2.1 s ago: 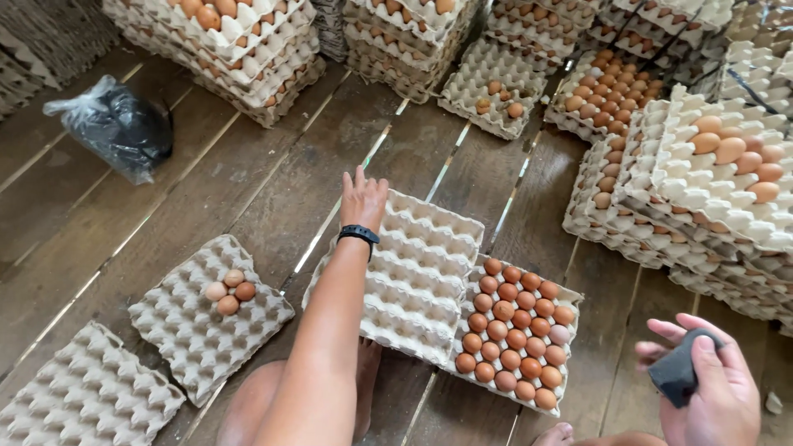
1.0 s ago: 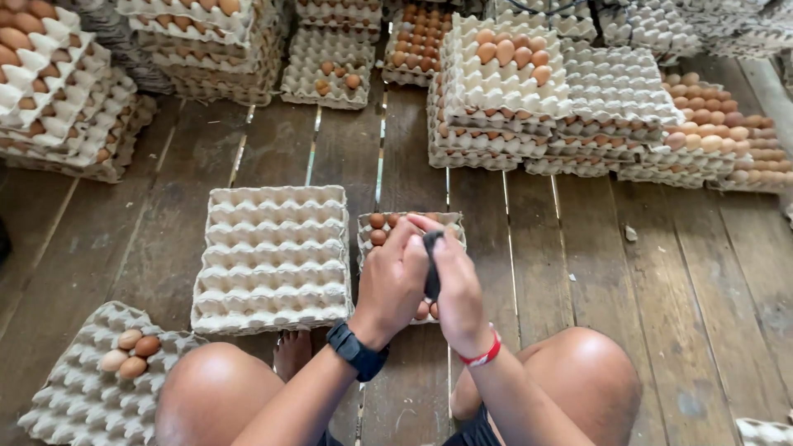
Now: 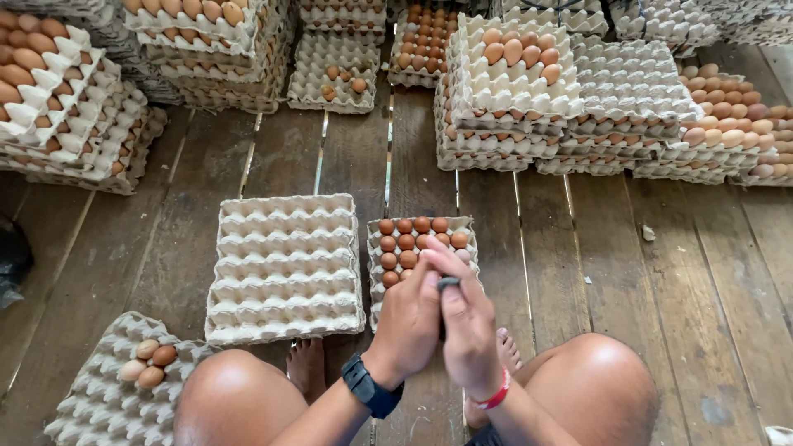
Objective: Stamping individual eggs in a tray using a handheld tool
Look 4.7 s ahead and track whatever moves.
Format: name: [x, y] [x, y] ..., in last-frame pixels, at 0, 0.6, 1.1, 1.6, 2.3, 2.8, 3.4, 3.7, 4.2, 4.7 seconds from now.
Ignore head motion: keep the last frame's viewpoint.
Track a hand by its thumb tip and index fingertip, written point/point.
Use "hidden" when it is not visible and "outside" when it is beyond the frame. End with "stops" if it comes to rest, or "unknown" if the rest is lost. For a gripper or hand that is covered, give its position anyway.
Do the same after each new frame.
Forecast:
dark gray sponge pad: [447, 286] [445, 284] [436, 288] [456, 276] [444, 283] [439, 276] [435, 297] [424, 291] [435, 286] [417, 277]
left hand: [435, 275]/[449, 271] [413, 264]/[424, 302] [412, 268]/[428, 284] [410, 267]/[424, 280] [431, 270]/[433, 289] [433, 280]/[433, 308] [412, 269]/[434, 291] [418, 270]/[438, 293] [402, 247]/[423, 275] [400, 247]/[420, 279]
right hand: [448, 284]/[432, 253] [441, 287]/[423, 254] [435, 292]/[423, 254] [464, 259]/[428, 236] [426, 294]/[410, 257] [418, 292]/[404, 257] [439, 288]/[421, 248] [425, 296]/[412, 258] [440, 270]/[417, 240] [418, 276]/[409, 237]

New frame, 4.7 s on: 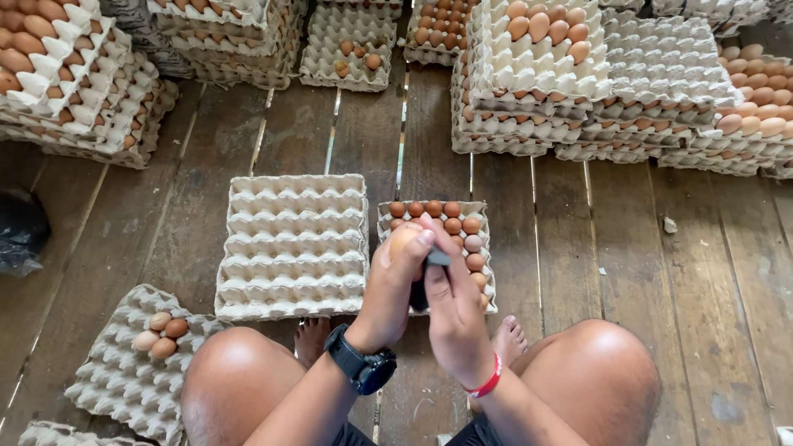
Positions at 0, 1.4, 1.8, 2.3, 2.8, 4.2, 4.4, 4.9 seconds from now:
dark gray sponge pad: [431, 266] [443, 282] [442, 283] [445, 282] [449, 281] [468, 260] [445, 283] [450, 274]
brown egg: hidden [426, 286] [429, 289] [433, 290] [434, 294] [452, 280] [448, 283] [437, 294]
left hand: [414, 234]/[434, 268] [411, 257]/[425, 287] [413, 260]/[426, 287] [415, 259]/[428, 284] [417, 250]/[440, 285] [472, 288]/[457, 253] [424, 261]/[448, 267] [413, 273]/[445, 294]
right hand: [432, 266]/[423, 224] [434, 298]/[419, 227] [431, 305]/[418, 225] [432, 303]/[415, 224] [421, 291]/[415, 233] [428, 288]/[418, 233] [422, 302]/[413, 248] [425, 285]/[414, 235]

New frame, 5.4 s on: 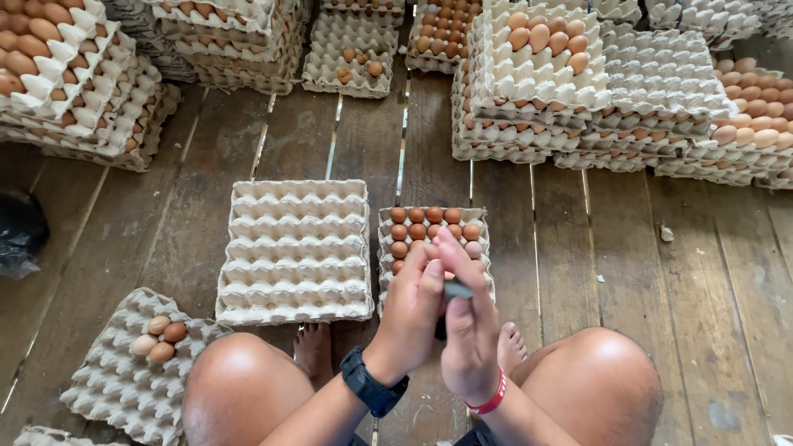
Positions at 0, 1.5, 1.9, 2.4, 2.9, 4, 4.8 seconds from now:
dark gray sponge pad: [455, 294] [463, 290] [468, 278] [453, 291] [450, 289] [459, 291] [461, 288]
brown egg: hidden [451, 303] [452, 297] [438, 290] hidden [445, 294] [436, 297]
left hand: [438, 264]/[462, 267] [440, 264]/[462, 278] [441, 268]/[457, 281] [431, 264]/[440, 293] [421, 260]/[438, 283] [420, 253]/[448, 260] [425, 253]/[437, 284]
right hand: [430, 311]/[419, 259] [451, 294]/[434, 247] [453, 295]/[436, 248] [450, 303]/[430, 257] [451, 294]/[441, 245] [473, 275]/[442, 237] [459, 308]/[433, 232]

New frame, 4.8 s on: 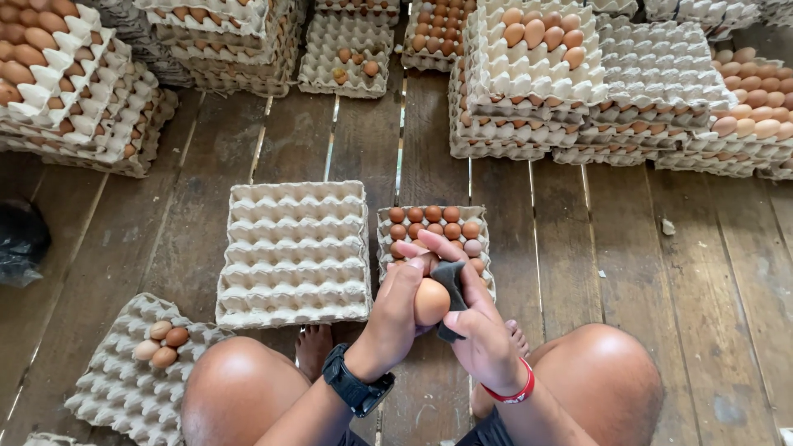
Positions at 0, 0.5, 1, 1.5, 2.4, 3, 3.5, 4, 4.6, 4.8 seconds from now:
dark gray sponge pad: [451, 292] [441, 298] [444, 295] [429, 308] [441, 293] [446, 299] [449, 298] [454, 289] [455, 278] [448, 284]
brown egg: [430, 301] [430, 288] [427, 296] [424, 299] [421, 305] [428, 315] [425, 305] [424, 284] [439, 301] [434, 296]
left hand: [418, 256]/[431, 288] [420, 264]/[433, 294] [419, 261]/[434, 290] [410, 259]/[427, 287] [407, 258]/[424, 283] [407, 261]/[421, 283] [420, 268]/[434, 287] [429, 275]/[440, 290] [433, 273]/[441, 285] [427, 270]/[431, 299]
right hand: [449, 313]/[423, 236] [445, 302]/[434, 240] [454, 283]/[431, 237] [437, 313]/[417, 263] [421, 329]/[408, 244] [439, 319]/[401, 248] [442, 311]/[421, 241] [462, 296]/[452, 231] [466, 277]/[432, 237] [438, 295]/[420, 258]

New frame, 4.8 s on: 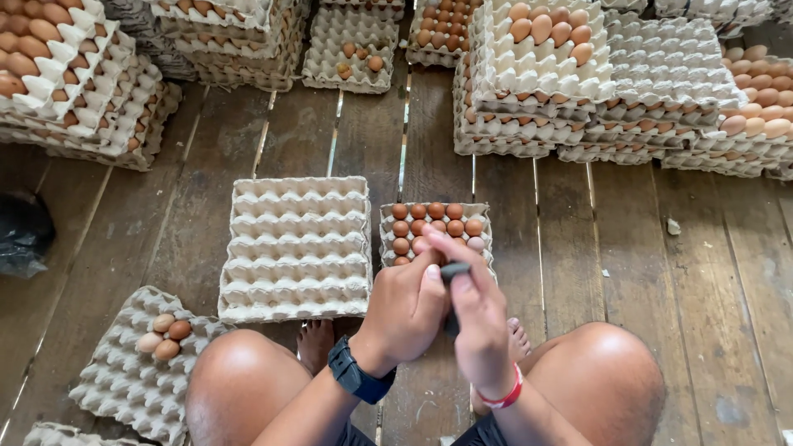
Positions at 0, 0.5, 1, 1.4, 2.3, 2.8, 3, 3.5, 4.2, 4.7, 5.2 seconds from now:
dark gray sponge pad: [454, 280] [444, 268] [432, 266] [446, 283] [447, 289] [447, 290] [446, 290] [442, 289] [441, 295] [449, 289] [454, 285]
brown egg: [439, 291] [429, 280] [421, 273] [423, 278] [427, 291] [428, 293] [429, 293] [431, 286] [434, 276] [430, 296] [436, 291]
left hand: [432, 266]/[436, 295] [420, 244]/[431, 278] [417, 243]/[420, 271] [415, 246]/[436, 261] [418, 253]/[431, 271] [420, 254]/[429, 275] [420, 255]/[428, 276] [421, 256]/[426, 282] [423, 260]/[447, 267] [424, 261]/[449, 274] [420, 252]/[437, 270]
right hand: [444, 291]/[426, 253] [437, 277]/[424, 237] [433, 269]/[419, 230] [452, 271]/[423, 235] [444, 305]/[422, 234] [441, 313]/[423, 231] [440, 307]/[424, 229] [433, 304]/[427, 241] [445, 254]/[433, 213] [456, 241]/[450, 220] [462, 272]/[456, 250]

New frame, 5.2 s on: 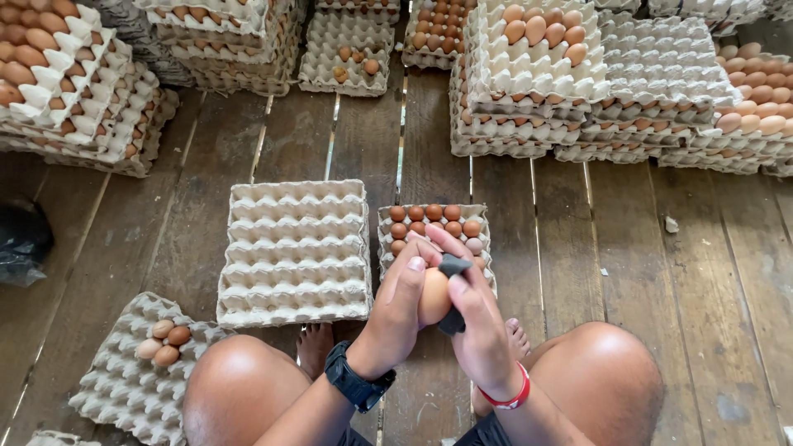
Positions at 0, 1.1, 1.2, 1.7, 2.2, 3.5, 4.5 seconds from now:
dark gray sponge pad: [454, 286] hidden hidden hidden [441, 284] [571, 243] [587, 220]
brown egg: [434, 295] [443, 297] [435, 284] [431, 285] [428, 286] [426, 265] hidden
left hand: [417, 256]/[435, 273] [430, 271]/[440, 270] [412, 254]/[434, 255] [432, 258]/[438, 283] [419, 250]/[430, 275] [427, 249]/[429, 254] [481, 218]/[480, 204]

